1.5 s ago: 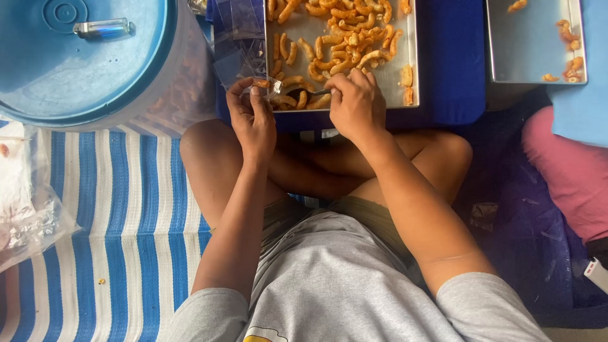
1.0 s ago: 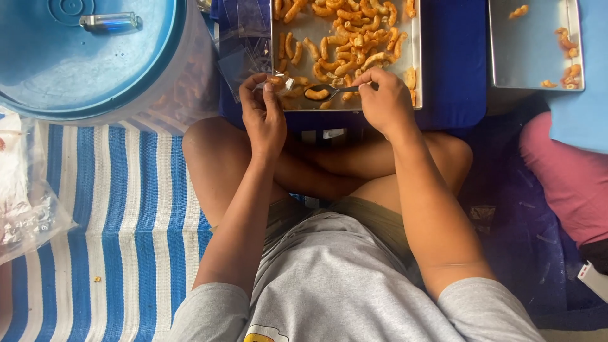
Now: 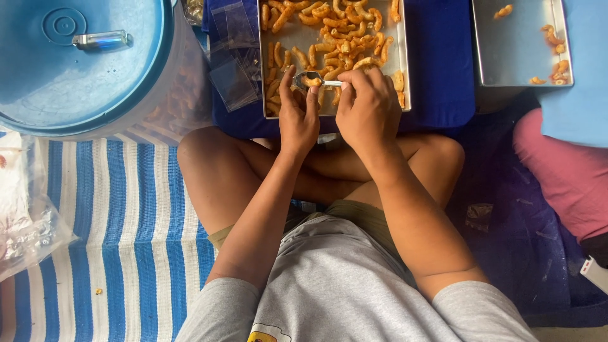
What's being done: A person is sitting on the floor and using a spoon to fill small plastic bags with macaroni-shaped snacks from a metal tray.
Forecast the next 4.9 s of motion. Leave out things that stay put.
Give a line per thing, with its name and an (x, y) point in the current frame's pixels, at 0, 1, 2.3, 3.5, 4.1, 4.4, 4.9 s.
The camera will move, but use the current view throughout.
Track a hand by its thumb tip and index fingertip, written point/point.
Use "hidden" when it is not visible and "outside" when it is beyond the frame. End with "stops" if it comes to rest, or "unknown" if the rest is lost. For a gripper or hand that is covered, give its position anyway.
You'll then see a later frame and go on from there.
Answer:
metal spoon: (322, 82) (323, 88) (340, 83) (353, 92) (355, 98) (353, 98) (348, 89)
small clear plastic bag: (300, 85) (280, 92) (280, 91) (306, 95) (315, 103) (320, 105) (328, 97)
curved orange macaroni snack: (313, 82) (304, 87) (315, 82) (329, 92) (337, 99) (338, 101) (318, 98)
left hand: (312, 90)/(292, 68) (282, 95)/(274, 90) (266, 76)/(262, 78) (306, 85)/(303, 88) (315, 96)/(316, 90) (310, 90)/(318, 95) (308, 80)/(331, 85)
right hand: (347, 85)/(341, 79) (344, 95)/(342, 91) (367, 87)/(358, 84) (383, 98)/(375, 92) (387, 104)/(378, 99) (380, 100)/(371, 97) (370, 82)/(364, 81)

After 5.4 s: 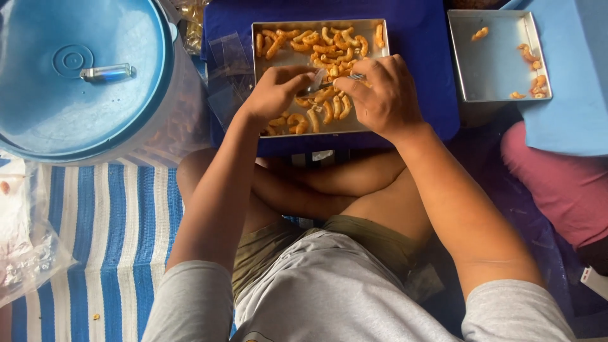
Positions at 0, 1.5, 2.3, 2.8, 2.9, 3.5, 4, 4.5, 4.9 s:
metal spoon: (331, 84) (320, 112) (302, 112) (282, 117) (284, 119) (310, 100) (327, 98) (318, 108) (326, 109)
small clear plastic bag: (314, 82) (228, 114) (246, 131) (270, 127) (274, 126) (267, 117) (270, 116) (283, 121) (280, 119)
short orange macaroni snack: hidden hidden (286, 116) (271, 125) (276, 121) (289, 102) (311, 100) (303, 112) (311, 111)
left hand: (309, 79)/(313, 72) (247, 110)/(236, 96) (262, 130)/(251, 110) (284, 138)/(273, 104) (287, 139)/(277, 100) (263, 112)/(266, 106) (277, 120)/(279, 121) (296, 127)/(290, 134) (286, 118)/(287, 120)
right hand: (348, 78)/(339, 79) (344, 108)/(341, 108) (328, 105)/(323, 105) (299, 91)/(303, 95) (300, 94)/(303, 90) (339, 98)/(330, 101) (356, 94)/(350, 95) (349, 102)/(342, 105) (353, 106)/(348, 104)

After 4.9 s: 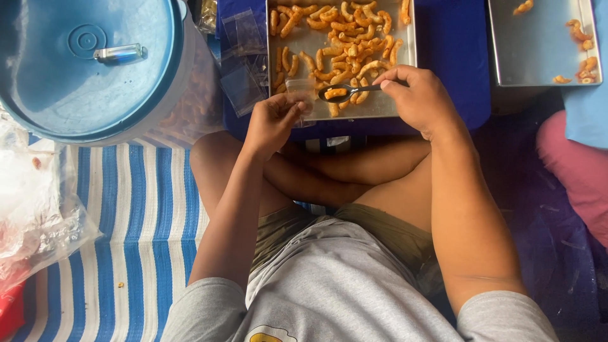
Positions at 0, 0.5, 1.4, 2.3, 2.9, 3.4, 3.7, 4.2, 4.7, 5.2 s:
metal spoon: (352, 90) (350, 86) (340, 78) (332, 94) (330, 107) (330, 108) (337, 98) (345, 85) (316, 56) (306, 70)
small clear plastic bag: (301, 101) (296, 95) (318, 95) (313, 91) (320, 105) (312, 103) (302, 99) (253, 106) (246, 114) (245, 125)
short orange macaroni snack: (335, 93) (330, 91) (327, 86) (319, 91) (309, 94) (302, 97) (299, 98) (251, 106) (244, 113) (243, 124)
left hand: (307, 100)/(308, 102) (302, 99)/(296, 100) (328, 111)/(318, 78) (293, 87)/(291, 76) (278, 80)/(311, 79) (287, 85)/(301, 81) (275, 84)/(289, 78) (229, 99)/(241, 86) (224, 106)/(234, 94) (224, 114)/(232, 99)
right hand: (383, 88)/(378, 85) (387, 80)/(378, 81) (367, 60)/(367, 65) (362, 103)/(353, 101) (348, 115)/(344, 109) (355, 121)/(349, 114) (364, 116)/(360, 106) (368, 92)/(365, 87) (340, 63)/(334, 58) (331, 71)/(326, 68)

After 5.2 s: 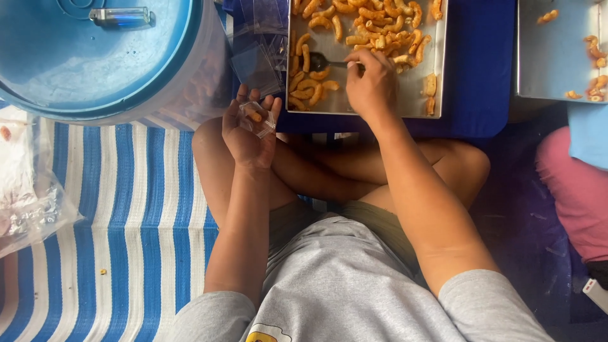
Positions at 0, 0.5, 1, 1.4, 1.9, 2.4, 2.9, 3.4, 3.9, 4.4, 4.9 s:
metal spoon: (327, 63) (333, 59) (321, 88) (337, 90) (347, 112) (356, 108) (357, 105) (368, 110) (358, 111) (354, 111) (369, 82)
small clear plastic bag: (257, 117) (260, 115) (258, 107) (269, 100) (310, 102) (319, 102) (324, 99) (328, 98) (326, 98) (319, 101) (245, 108)
short orange macaroni snack: (254, 115) (256, 113) (255, 105) (266, 98) (310, 99) hidden hidden hidden hidden hidden hidden
orange macaroni snack: hidden hidden (298, 84) (309, 89) (319, 118) (335, 112) (339, 107) (346, 109) (333, 87) (326, 89) hidden
left hand: (234, 103)/(243, 86) (238, 101)/(245, 86) (234, 96)/(241, 80) (247, 86)/(251, 71) (295, 82)/(306, 68) (301, 84)/(316, 67) (298, 83)/(316, 71) (298, 81)/(316, 68) (303, 86)/(309, 63) (300, 88)/(301, 64) (227, 103)/(234, 78)
right hand: (354, 67)/(349, 63) (361, 62)/(357, 60) (346, 90)/(343, 91) (365, 88)/(359, 87) (377, 101)/(374, 106) (384, 102)/(382, 102) (383, 110)/(378, 103) (394, 120)/(390, 114) (382, 126)/(380, 116) (383, 128)/(379, 119) (395, 99)/(391, 88)

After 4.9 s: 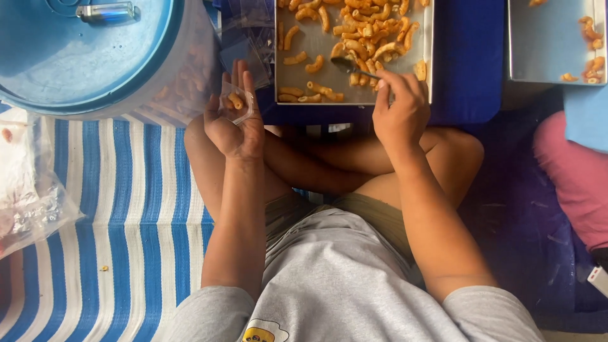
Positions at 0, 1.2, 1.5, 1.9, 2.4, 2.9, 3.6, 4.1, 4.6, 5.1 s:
metal spoon: (356, 69) (319, 9) (427, 21) (356, 64) (380, 50) outside (371, 3) (415, 27) (410, 67) (419, 66)
small clear plastic bag: (236, 102) (238, 107) (239, 106) (239, 110) (241, 109) (243, 108) (243, 109) (248, 111) stops
left hand: (216, 97)/(223, 72) (219, 101)/(226, 71) (222, 103)/(231, 74) (217, 105)/(228, 73) (221, 105)/(231, 73) (223, 102)/(235, 73) (223, 106)/(235, 76) (225, 105)/(240, 79) (229, 106)/(244, 77) (231, 105)/(242, 77)
right hand: (384, 86)/(379, 75) (357, 10)/(338, 9) (448, 50)/(442, 33) (381, 84)/(370, 75) (406, 68)/(394, 55) (418, 18)/(412, 3) (399, 20)/(389, 11) (440, 53)/(433, 44) (439, 88)/(431, 77) (444, 86)/(440, 76)

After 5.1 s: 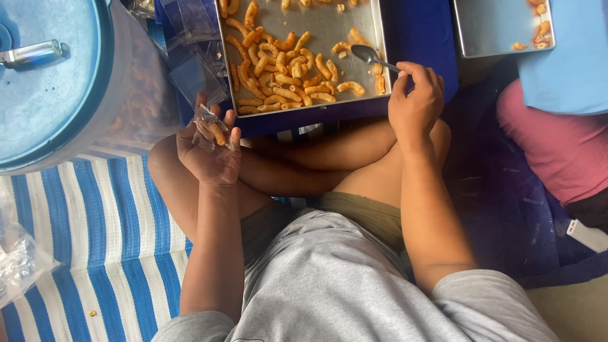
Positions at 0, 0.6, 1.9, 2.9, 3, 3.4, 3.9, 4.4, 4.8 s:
metal spoon: (376, 59) (382, 48) (391, 72) (364, 71) (359, 73) (312, 84) (315, 67) (312, 60) (310, 62)
small clear plastic bag: (213, 128) (214, 128) (212, 124) (244, 107) (250, 101) (262, 92) (283, 78) stops
long curved macaroni snack: (351, 87) (351, 87) (351, 87) (345, 71) (335, 74) (292, 87) (299, 72) (295, 60) (295, 66)
left hand: (192, 125)/(199, 94) (193, 127)/(201, 93) (191, 123)/(200, 89) (223, 102)/(223, 76) (229, 96)/(229, 71) (252, 90)/(247, 56) (268, 81)/(277, 70) (274, 86)/(285, 79) (271, 87)/(284, 76)
right hand: (404, 77)/(399, 67) (411, 65)/(404, 54) (423, 43)/(412, 49) (400, 67)/(392, 67) (392, 69)/(383, 67) (344, 81)/(339, 76) (349, 67)/(346, 65) (343, 69)/(340, 62) (343, 72)/(335, 63)

